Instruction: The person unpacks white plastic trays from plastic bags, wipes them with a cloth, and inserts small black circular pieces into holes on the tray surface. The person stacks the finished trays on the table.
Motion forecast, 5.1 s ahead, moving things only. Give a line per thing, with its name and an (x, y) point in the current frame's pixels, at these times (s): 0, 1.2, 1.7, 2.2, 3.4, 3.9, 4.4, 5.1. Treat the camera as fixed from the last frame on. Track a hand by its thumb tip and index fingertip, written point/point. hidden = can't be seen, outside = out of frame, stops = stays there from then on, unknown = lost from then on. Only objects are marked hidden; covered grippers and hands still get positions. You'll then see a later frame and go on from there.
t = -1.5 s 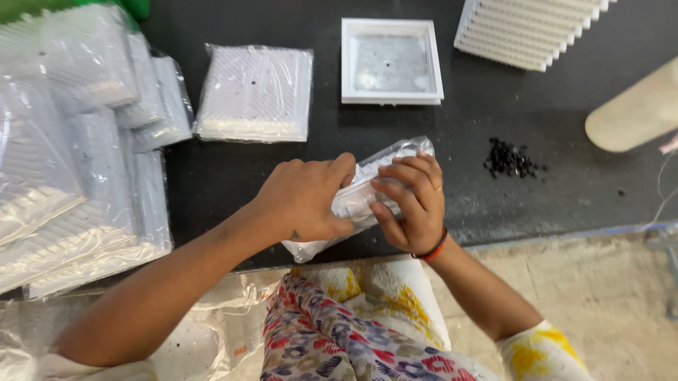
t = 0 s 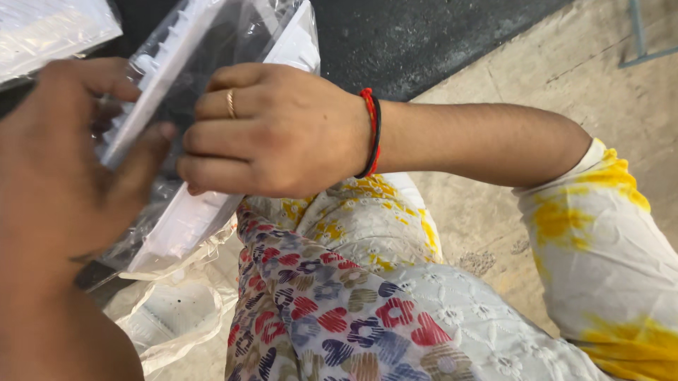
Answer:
clear plastic bag: (207, 116) (94, 116) (137, 92) (204, 111) (176, 269) (67, 325) hidden hidden
white square plastic tray: (207, 206) (129, 137) (144, 189) (149, 146) (340, 67) hidden hidden (279, 94)
white square plastic tray: (159, 79) (97, 67) hidden hidden (230, 114) (289, 96) (289, 96) hidden
left hand: (168, 133)/(121, 98) (96, 228)/(35, 213) (66, 244)/(17, 246) (180, 230)/(186, 194) (72, 346)/(66, 341) (126, 323)/(122, 320) (171, 220)/(155, 225) (224, 268)/(226, 251)
right hand: (230, 185)/(220, 162) (283, 103)/(278, 8) (248, 154)/(127, 116) (234, 107)/(204, 27) (395, 44)/(394, 36) unknown

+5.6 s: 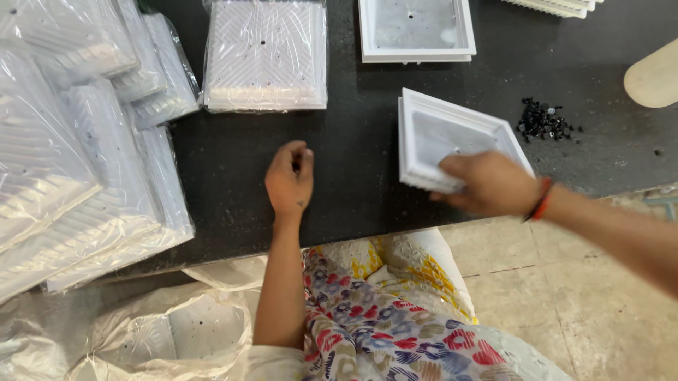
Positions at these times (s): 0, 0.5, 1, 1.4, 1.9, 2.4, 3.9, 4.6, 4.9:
white square plastic tray: (461, 146) (437, 58) outside outside outside (427, 6) stops
clear plastic bag: (265, 53) (265, 53) (265, 53) (265, 53) (282, 63) (281, 62) (389, 180) (403, 182) (389, 165)
white square plastic tray: (265, 51) (265, 51) (265, 51) (265, 51) (288, 60) (289, 62) (394, 194) (408, 200) (391, 198)
white square plastic tray: hidden hidden hidden hidden hidden hidden (392, 133) (395, 163) (372, 166)
left hand: (308, 149)/(302, 142) (322, 151)/(314, 144) (324, 148)/(311, 141) (317, 147)/(298, 138) (271, 95)/(267, 112) (276, 71)/(247, 93) (366, 163)/(368, 134) (343, 247)/(304, 221) (357, 218)/(286, 230)

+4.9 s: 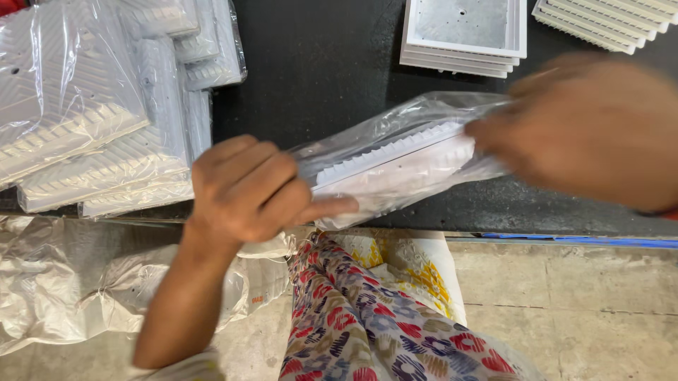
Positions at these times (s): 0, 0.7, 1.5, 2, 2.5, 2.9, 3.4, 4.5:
clear plastic bag: (397, 153) (434, 160) (321, 197) (110, 274) hidden hidden hidden hidden
white square plastic tray: (394, 180) (394, 172) (478, 146) (478, 144) (479, 142) (479, 139) (462, 141) (480, 13)
white square plastic tray: (381, 151) (397, 148) (406, 146) (415, 139) (415, 139) (415, 139) hidden hidden
left hand: (357, 202)/(287, 200) (320, 230)/(312, 205) (291, 220)/(249, 197) (153, 307)/(158, 306) (252, 212)/(250, 214) (259, 225)/(251, 223) (384, 165)/(379, 150) (423, 26)/outside
right hand: (485, 155)/(467, 134) (446, 165)/(440, 129) (520, 147)/(505, 143) unknown

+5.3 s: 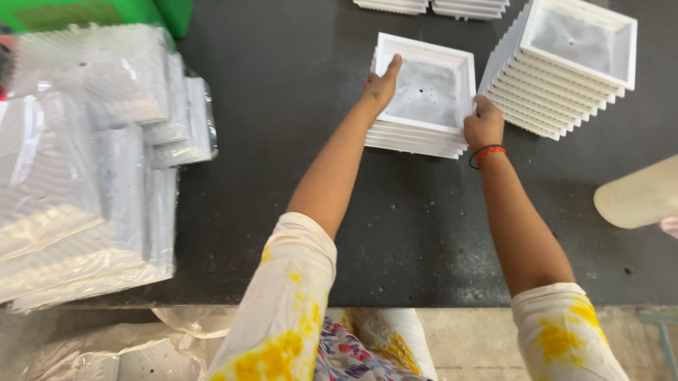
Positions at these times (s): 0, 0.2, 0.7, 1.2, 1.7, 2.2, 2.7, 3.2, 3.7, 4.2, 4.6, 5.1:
clear plastic bag: (42, 175) (42, 175) (42, 175) (9, 182) outside (347, 245) (420, 266) (415, 238) (424, 216) (411, 199) (416, 198) (437, 202)
white square plastic tray: (40, 175) (40, 175) (40, 175) outside outside (339, 258) (434, 277) (425, 253) (416, 243) (444, 217) (437, 220) (430, 228)
white square plastic tray: hidden hidden hidden hidden hidden hidden (426, 250) (452, 218) (449, 191) (418, 186) (426, 180) hidden
left hand: (402, 53)/(372, 70) (401, 67)/(378, 79) (306, 223)/(302, 192) outside outside (254, 258)/(260, 241) (381, 246)/(395, 224) (437, 238)/(440, 212) (432, 202)/(432, 181) (414, 256)/(439, 232) (384, 245)/(377, 241) (386, 216)/(354, 200)
right hand: (473, 116)/(474, 97) (476, 119)/(473, 95) (462, 176)/(474, 166) (416, 216)/(418, 213) (414, 214)/(417, 213) (376, 298)/(394, 282) (486, 274)/(507, 232) (440, 244)/(464, 235) (439, 244)/(438, 234) (414, 270)/(425, 255) (425, 281)/(437, 254) (534, 206)/(525, 183)

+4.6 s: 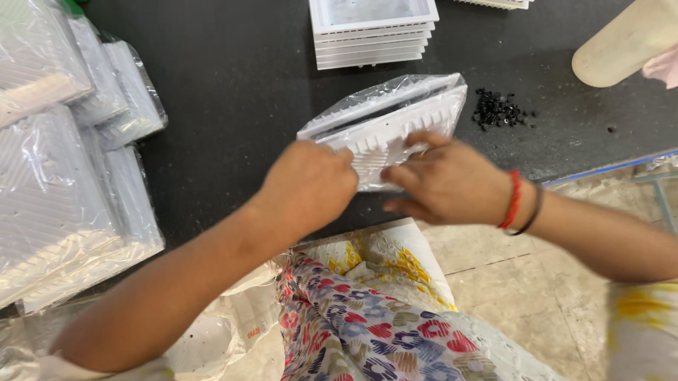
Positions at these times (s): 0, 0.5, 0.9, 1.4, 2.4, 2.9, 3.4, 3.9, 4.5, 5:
clear plastic bag: (383, 129) (398, 131) (397, 137) (397, 160) (267, 169) (279, 149) (281, 143) (283, 145) (265, 124) (284, 135)
white square plastic tray: (390, 143) (381, 156) (371, 170) (388, 174) (434, 157) (448, 150) (426, 156) (415, 171) (404, 151) (407, 147)
white square plastic tray: (376, 104) hidden hidden hidden (382, 175) (382, 175) (382, 175) hidden hidden hidden
left hand: (343, 183)/(336, 181) (327, 150)/(283, 140) (333, 180)/(280, 155) (322, 208)/(296, 195) (233, 187)/(235, 183) (305, 196)/(288, 194) (273, 183)/(268, 177) (288, 169)/(283, 164) (333, 170)/(316, 177) (354, 164)/(335, 174)
right hand: (391, 209)/(398, 178) (487, 100)/(477, 77) (397, 186)/(365, 128) (447, 138)/(424, 135) (467, 144)/(450, 153) (487, 143)/(484, 142) (429, 193)/(443, 186) (412, 195)/(418, 192) (428, 168)/(444, 153) (460, 163)/(464, 141)

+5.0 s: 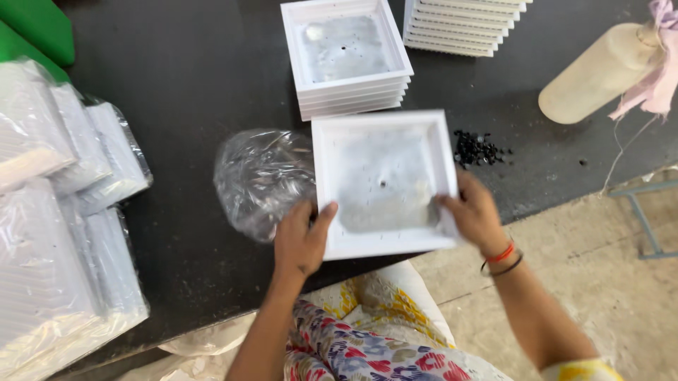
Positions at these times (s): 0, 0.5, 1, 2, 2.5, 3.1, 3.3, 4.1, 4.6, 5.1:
clear plastic bag: (265, 180) (282, 125) (279, 135) (220, 344) hidden hidden hidden hidden hidden hidden
white square plastic tray: (383, 184) (340, 16) (346, 27) (284, 57) (237, 79) stops
bagged pack of white trays: (40, 275) (40, 275) (40, 275) (40, 275) (40, 275) (40, 275) (40, 275) (317, 241) (411, 207) (377, 212)
left hand: (335, 203)/(318, 213) (298, 34)/(282, 55) (308, 54)/(281, 67) (242, 347)/(209, 346) (204, 304)/(184, 310) outside outside (272, 372)/(200, 346) (372, 267)/(333, 227) (342, 226)/(353, 190)
right hand: (440, 193)/(441, 172) (395, 22)/(398, 12) (393, 25)/outside (275, 348)/(250, 335) (291, 310)/(284, 299) (292, 308)/(289, 298) (243, 274)/(239, 273) (353, 227)/(333, 206) (481, 193)/(484, 189) (380, 217)/(394, 208)

